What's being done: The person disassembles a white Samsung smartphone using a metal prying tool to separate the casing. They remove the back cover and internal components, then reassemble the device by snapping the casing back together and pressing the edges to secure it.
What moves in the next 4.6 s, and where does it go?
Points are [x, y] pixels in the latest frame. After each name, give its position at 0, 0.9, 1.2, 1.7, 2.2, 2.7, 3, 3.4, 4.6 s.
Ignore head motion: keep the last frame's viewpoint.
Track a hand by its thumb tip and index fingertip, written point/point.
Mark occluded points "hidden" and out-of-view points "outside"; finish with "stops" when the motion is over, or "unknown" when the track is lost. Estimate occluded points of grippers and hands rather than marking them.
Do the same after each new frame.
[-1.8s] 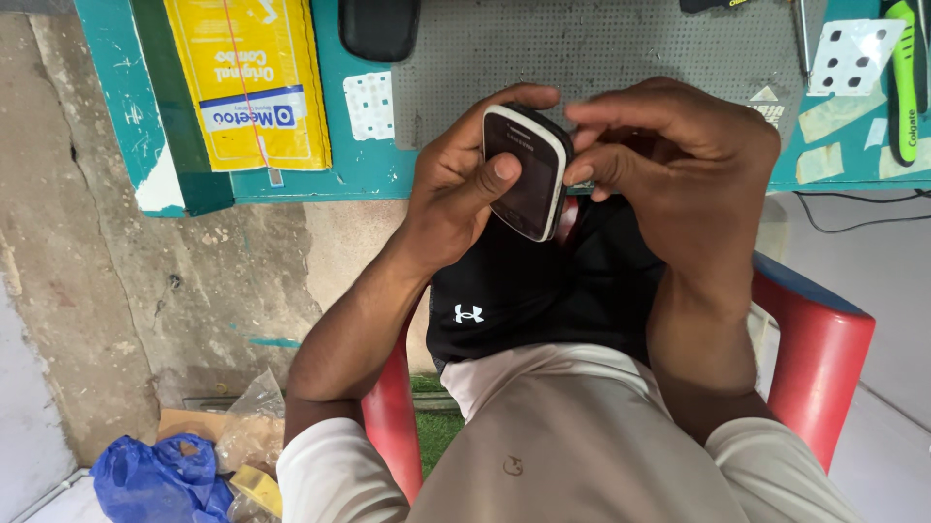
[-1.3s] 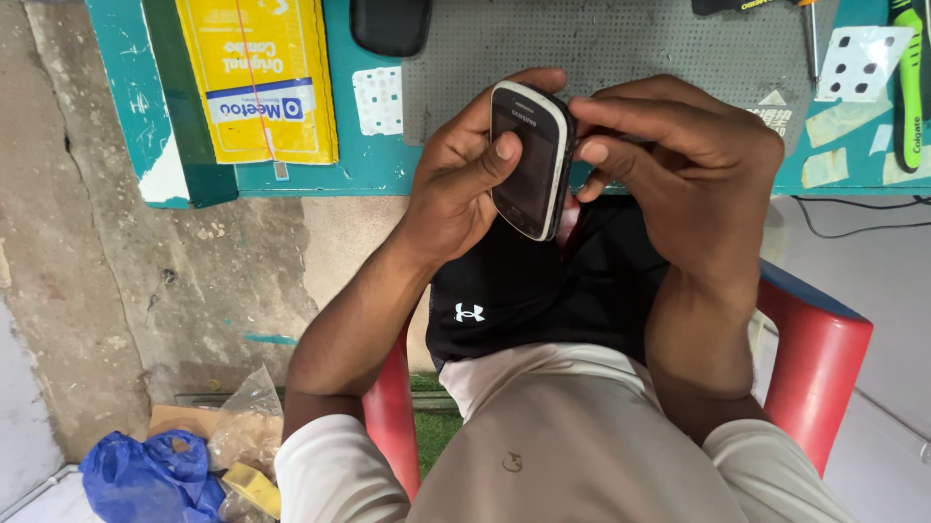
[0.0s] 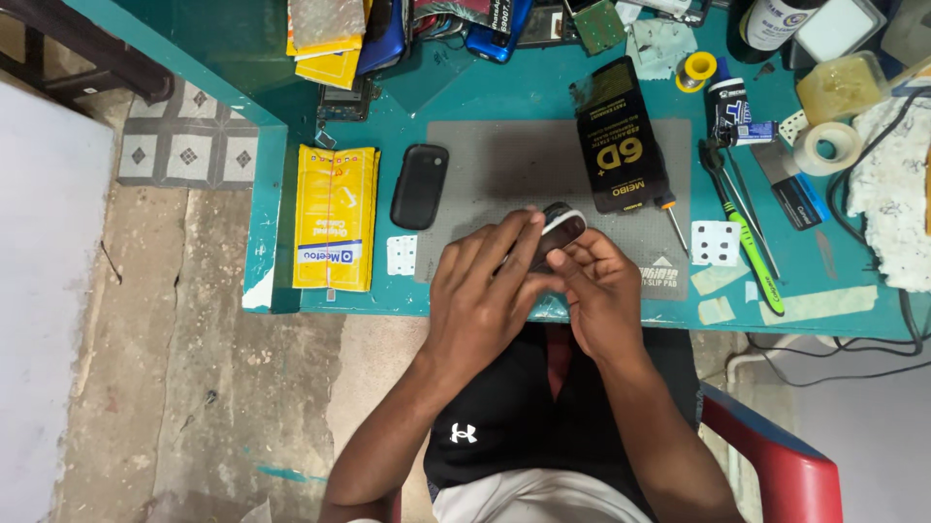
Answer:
white Samsung smartphone: [541, 237] [510, 232] [491, 226] [488, 222] [500, 219] [499, 235] [502, 235] [492, 229] [499, 249]
black plastic phone midframe: [559, 238] [536, 238] [525, 236] [523, 232] [530, 231] [537, 233] [538, 233] [530, 230] [541, 239]
left hand: [548, 276]/[531, 216] [526, 270]/[485, 198] [501, 260]/[476, 196] [483, 253]/[480, 195] [492, 256]/[488, 195] [503, 270]/[494, 201] [505, 274]/[495, 202] [493, 268]/[487, 199] [493, 294]/[494, 214]
right hand: [554, 250]/[548, 232] [538, 256]/[537, 219] [540, 253]/[537, 214] [545, 249]/[560, 209] [550, 233]/[565, 213] [557, 233]/[561, 219] [556, 225]/[559, 210] [567, 228]/[576, 213] [567, 232]/[575, 213]

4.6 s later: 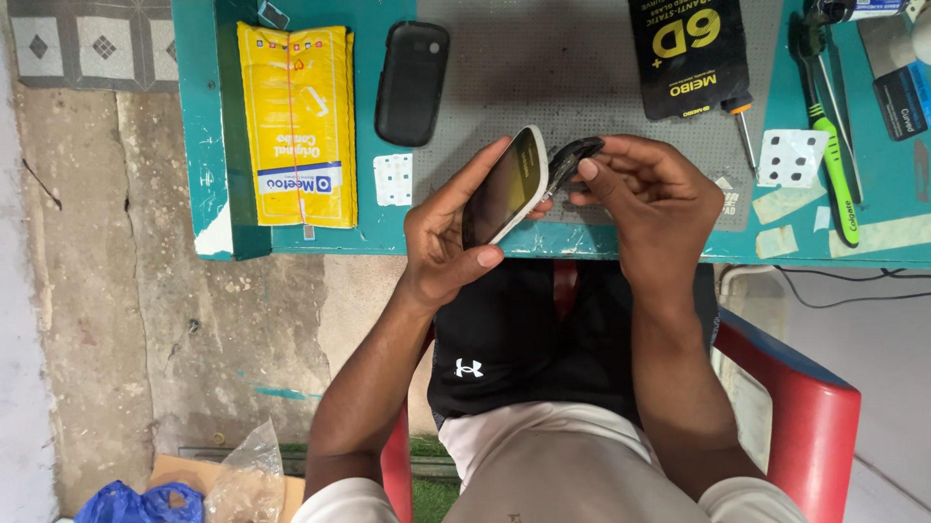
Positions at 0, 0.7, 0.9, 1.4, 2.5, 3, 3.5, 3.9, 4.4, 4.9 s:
white Samsung smartphone: [506, 189] [500, 188] [496, 187] [499, 190] [514, 208] [498, 195] [511, 200] stops
left hand: [500, 247]/[500, 143] [496, 248]/[495, 143] [492, 250]/[494, 143] [494, 249]/[496, 146] [501, 271]/[502, 165] [489, 259]/[490, 154] [501, 264]/[497, 160] stops
right hand: [590, 164]/[601, 139] [586, 165]/[586, 163] [585, 165]/[585, 162] [574, 143]/[574, 137] [582, 149]/[586, 150] [586, 153]/[575, 143] [582, 144]/[577, 133] [581, 144]/[575, 136] [584, 149]/[572, 146] [574, 147]/[574, 137]

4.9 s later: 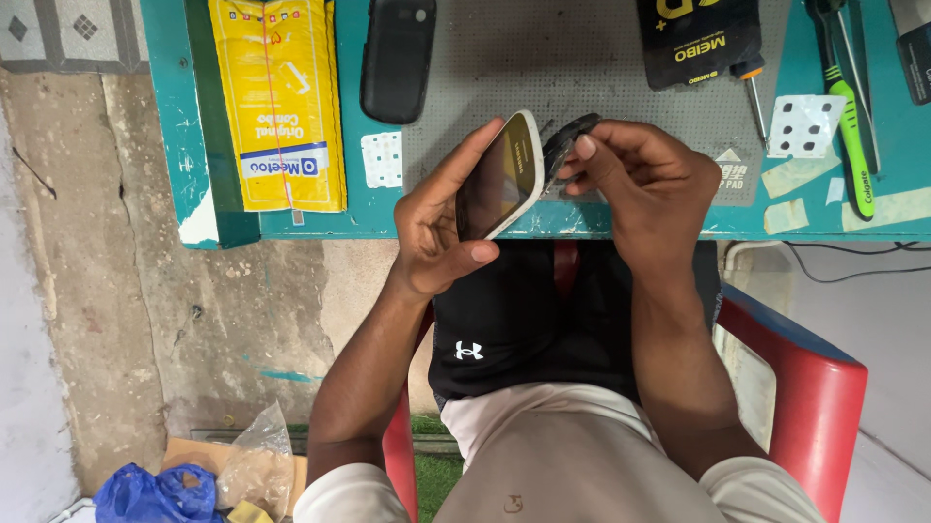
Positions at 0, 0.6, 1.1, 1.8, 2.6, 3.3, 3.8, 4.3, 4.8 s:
white Samsung smartphone: [500, 177] [501, 175] [504, 178] [503, 173] [483, 151] [487, 138] [478, 132] [466, 134] [472, 148]
black plastic phone midframe: [556, 154] [555, 152] [557, 157] [552, 165] [529, 158] [529, 155] [523, 165] [510, 172] [512, 187]
left hand: [493, 249]/[484, 132] [492, 246]/[484, 132] [491, 249]/[486, 135] [490, 238]/[494, 126] [456, 206]/[478, 108] [439, 165]/[491, 109] [423, 140]/[486, 116] [420, 133]/[488, 120] [443, 143]/[503, 114]
right hand: [574, 120]/[574, 109] [574, 117]/[570, 112] [578, 119]/[572, 123] [575, 129]/[585, 139] [559, 133]/[560, 121] [581, 109]/[588, 88] [569, 156]/[576, 141] [550, 176]/[559, 174] [556, 207]/[565, 212]

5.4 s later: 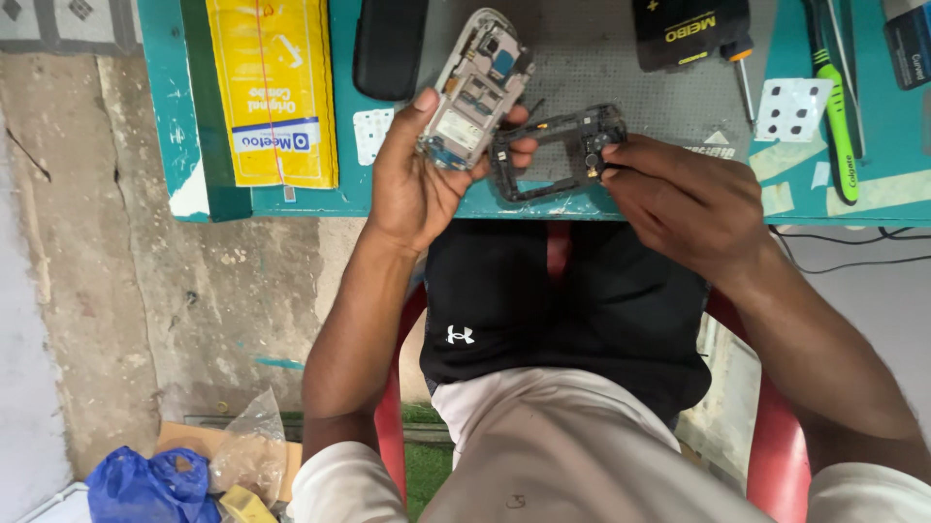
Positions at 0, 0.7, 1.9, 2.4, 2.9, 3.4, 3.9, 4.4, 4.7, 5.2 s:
white Samsung smartphone: [474, 92] [462, 44] [485, 39] [485, 39] [485, 39] hidden hidden hidden hidden hidden
black plastic phone midframe: [559, 154] [625, 106] [586, 164] [580, 168] [585, 177] [581, 180] [583, 180] [582, 175] [579, 172] [563, 170]
left hand: [424, 96]/[500, 84] [482, 81]/[420, 14] [610, 209]/[607, 177] [608, 204]/[609, 191] [599, 198]/[611, 191] [604, 208]/[600, 196] [595, 204]/[606, 197] [594, 212]/[600, 193] [591, 212]/[596, 189] [588, 207]/[592, 191]
right hand: [610, 171]/[621, 179] [651, 157]/[677, 145] [616, 193]/[632, 172] [615, 203]/[632, 173] [615, 199]/[625, 182] [619, 194]/[624, 183] [618, 194]/[629, 182] [619, 189]/[632, 179] [627, 194]/[636, 180] [615, 192]/[626, 177]

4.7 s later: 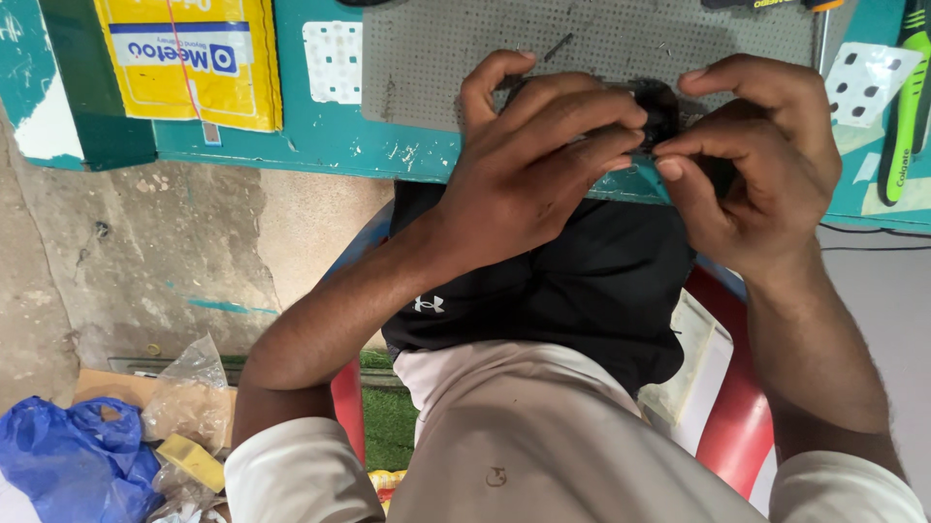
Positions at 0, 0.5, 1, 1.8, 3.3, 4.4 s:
black plastic phone midframe: [611, 113] [592, 109] [593, 112] [596, 115] [602, 117] [591, 114]
left hand: [619, 169]/[636, 141] [620, 163]/[632, 144] [619, 168]/[629, 144] [610, 168]/[627, 157] [616, 176]/[630, 145] [621, 173]/[627, 148]
right hand: [664, 147]/[680, 131] [648, 142]/[668, 126] [636, 155]/[669, 134] [638, 157]/[657, 135] [654, 156]/[680, 148] [635, 154]/[656, 140]

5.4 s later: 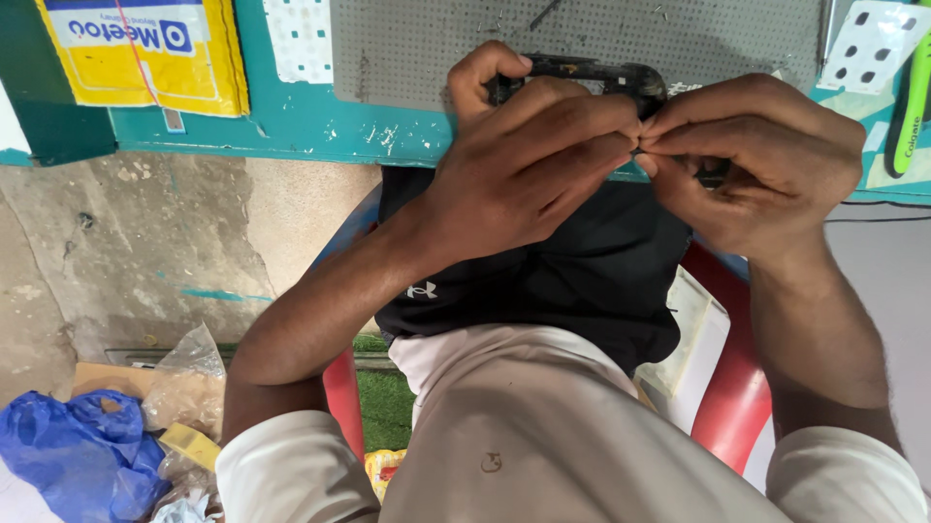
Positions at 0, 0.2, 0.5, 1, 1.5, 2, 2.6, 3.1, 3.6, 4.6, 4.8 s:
left hand: [605, 161]/[621, 149] [604, 162]/[621, 148] [601, 156]/[617, 146] [607, 146]/[609, 137] [610, 144]/[609, 136] [599, 149]/[614, 142] [621, 140]/[619, 124] [624, 146]/[615, 130] [615, 149]/[623, 119] [603, 154]/[615, 124] [606, 156]/[613, 122]
right hand: [644, 140]/[661, 134] [637, 140]/[660, 132] [642, 138]/[658, 131] [636, 135]/[647, 117] [635, 135]/[649, 120] [627, 130]/[647, 128] [632, 128]/[663, 103] [621, 134]/[661, 121] [641, 122]/[673, 125] [650, 134]/[674, 113] [651, 130]/[674, 109]

